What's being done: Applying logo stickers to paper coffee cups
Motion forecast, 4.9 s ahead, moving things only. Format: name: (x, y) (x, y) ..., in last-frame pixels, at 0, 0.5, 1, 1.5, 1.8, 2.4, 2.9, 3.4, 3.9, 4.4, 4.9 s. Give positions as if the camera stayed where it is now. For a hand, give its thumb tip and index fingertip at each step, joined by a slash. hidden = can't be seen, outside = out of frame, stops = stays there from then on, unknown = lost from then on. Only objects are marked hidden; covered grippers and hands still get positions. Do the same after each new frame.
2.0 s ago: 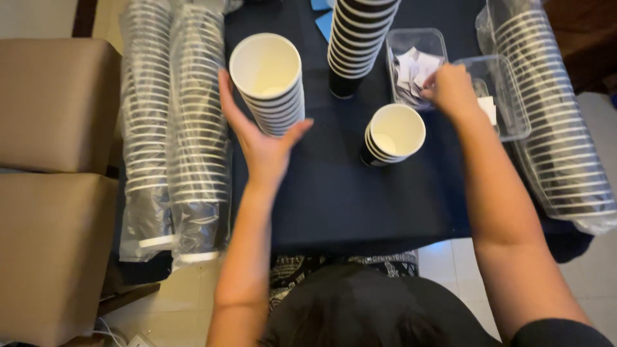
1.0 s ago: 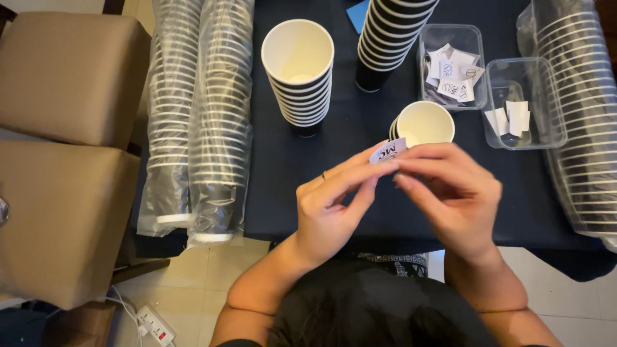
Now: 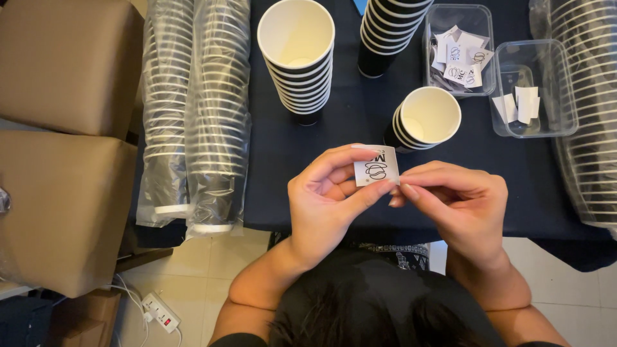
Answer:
black paper cup: (296, 37) (296, 37) (296, 37) (296, 37) (296, 37) (296, 37) (294, 44) (303, 41) (414, 129) (373, 157) (368, 144)
white MC logo sticker: (377, 167) (390, 167) (369, 153) (395, 189) (412, 203) (396, 203) (354, 91) outside outside (516, 80) (455, 168)
white sticker backing paper: hidden hidden (480, 132) (517, 88) stops
left hand: (387, 189)/(371, 157) (397, 200)/(391, 165) (343, 164)/(349, 165) (371, 200)/(358, 171) (385, 210)/(377, 180) (374, 206)/(372, 181) (331, 70)/(236, 16) (325, 82)/(255, 1) (418, 200)/(360, 72) (351, 172)/(383, 120) (360, 156)/(343, 111)
right hand: (401, 190)/(399, 185) (406, 189)/(406, 189) (507, 136)/(506, 142) (542, 93)/(541, 78) (535, 139)/(509, 135) (417, 198)/(416, 198) (277, 98)/outside (294, 77)/outside (407, 131)/outside (506, 144)/(517, 101) (457, 176)/(463, 177)

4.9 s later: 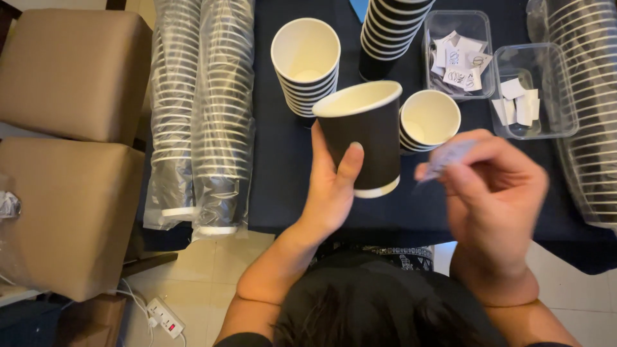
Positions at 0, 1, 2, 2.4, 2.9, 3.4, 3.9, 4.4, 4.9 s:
black paper cup: (362, 138) (378, 151) (388, 171) (551, 75) (446, 112) (454, 101) stops
white MC logo sticker: (446, 160) (389, 163) (378, 191) (465, 127) hidden hidden hidden hidden hidden
white MC logo sticker: hidden hidden hidden hidden hidden hidden hidden (456, 73) (425, 150)
left hand: (356, 151)/(340, 110) (366, 156)/(345, 118) (351, 178)/(349, 143) (362, 193)/(327, 124) (367, 176)/(347, 127) (438, 160)/(405, 92) (429, 159)/(385, 85) (390, 152)/(377, 112) (421, 171)/(426, 146)
right hand: (448, 167)/(454, 169) (387, 148)/(418, 163) (401, 173)/(444, 153) (478, 122)/(605, 35) (428, 158)/(448, 79) (461, 153)/(485, 73) (455, 80)/(462, 71) (459, 74)/(467, 69) (428, 151)/(439, 149)

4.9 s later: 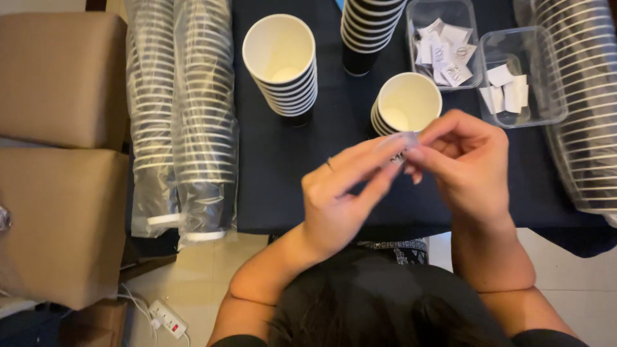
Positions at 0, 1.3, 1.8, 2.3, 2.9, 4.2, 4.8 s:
white MC logo sticker: (403, 149) (371, 171) (368, 170) (371, 173) (373, 172) (376, 162) (308, 21)
left hand: (398, 172)/(401, 147) (382, 195)/(370, 160) (381, 195)/(368, 159) (383, 199)/(371, 161) (385, 200)/(374, 161) (363, 189)/(353, 179) (306, 101)/(214, 58)
right hand: (407, 149)/(418, 146) (400, 190)/(398, 192) (398, 190)/(397, 191) (399, 193)/(397, 192) (402, 194)/(399, 194) (538, 98)/(547, 91) (315, 57)/(332, 28)

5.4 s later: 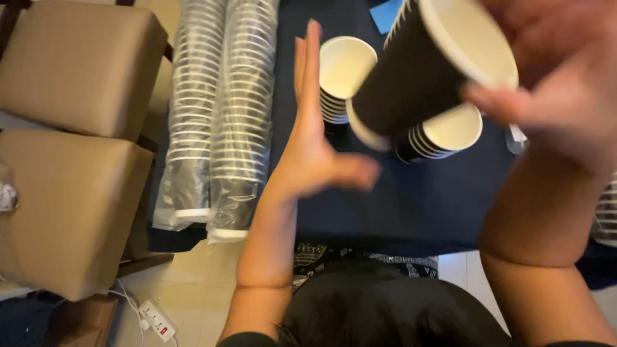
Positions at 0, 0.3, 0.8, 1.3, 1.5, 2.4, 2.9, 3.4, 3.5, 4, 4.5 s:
black paper cup: (429, 72) (439, 137) (413, 167) (430, 158) (427, 172) (423, 172) (420, 175) (419, 174) (413, 170) (411, 163) (573, 83)
white MC logo sticker: (457, 25) (515, 17) (574, 112) (518, 188) (490, 190) (437, 185) (427, 180) (427, 181) (425, 180) (424, 178) (562, 120)
left hand: (369, 171)/(317, 34) (457, 202)/(385, 108) (394, 184)/(428, 157) (428, 201)/(393, 121) (427, 211)/(391, 132) (439, 203)/(393, 131) (412, 180)/(385, 135) (406, 180)/(382, 138) (398, 182)/(380, 138) (396, 177)/(375, 130) (417, 171)/(386, 92)
right hand: (478, 113)/(473, 47) (438, 127)/(538, 27) (575, 138)/(585, 114) (536, 175)/(517, 171) (511, 179)/(508, 177) (448, 181)/(458, 182) (436, 175)/(474, 154) (424, 170)/(464, 177) (412, 180)/(444, 192) (470, 149)/(493, 138) (518, 124)/outside

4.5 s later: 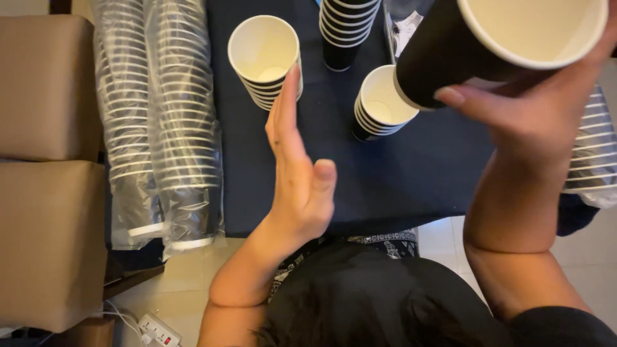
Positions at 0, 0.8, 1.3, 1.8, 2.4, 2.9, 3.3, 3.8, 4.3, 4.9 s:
black paper cup: (492, 43) (394, 88) stops
white MC logo sticker: hidden hidden hidden hidden (356, 146) (341, 156) (339, 160) (344, 166) stops
left hand: (325, 166)/(291, 82) (307, 175)/(286, 109) (299, 176)/(287, 121) (302, 167)/(294, 117) (338, 161)/(343, 138) (351, 170)/(336, 142) (354, 178)/(334, 142) (360, 189)/(337, 148) (362, 193)/(340, 149) (362, 195)/(343, 149)
right hand: (448, 94)/outside (439, 54)/(445, 34) (418, 78)/(428, 54) (445, 61)/(440, 58) (373, 166)/(366, 154) (369, 171)/(368, 167) (369, 176)/(366, 173) (373, 185)/(370, 183) (375, 191)/(373, 189) (376, 191)/(372, 189)

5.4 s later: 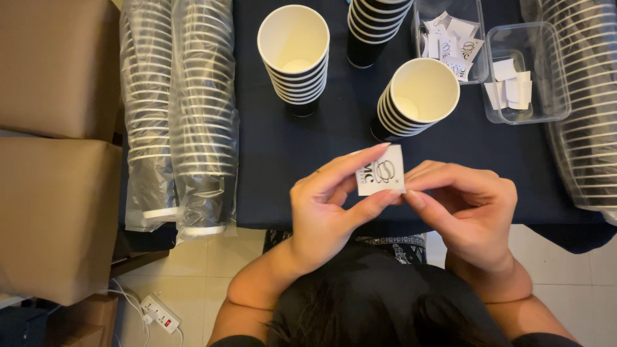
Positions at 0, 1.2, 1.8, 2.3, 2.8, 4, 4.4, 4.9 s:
black paper cup: (293, 42) (293, 42) (293, 42) (289, 40) (344, 4) (354, 135) stops
white MC logo sticker: (380, 171) (358, 158) (330, 133) outside hidden (428, 124) (382, 153) (370, 148)
left hand: (390, 198)/(381, 151) (337, 155)/(340, 155) (278, 159)/(277, 104) (315, 72)/outside (317, 107)/outside (350, 156)/(343, 104) (326, 154)/(316, 94) (359, 152)/(318, 96)
right hand: (406, 195)/(404, 193) (547, 105)/(556, 108) (353, 134)/(350, 134) (282, 74)/outside (392, 34)/outside (448, 164)/(448, 128) (391, 148)/(397, 159) (380, 144)/(389, 157)

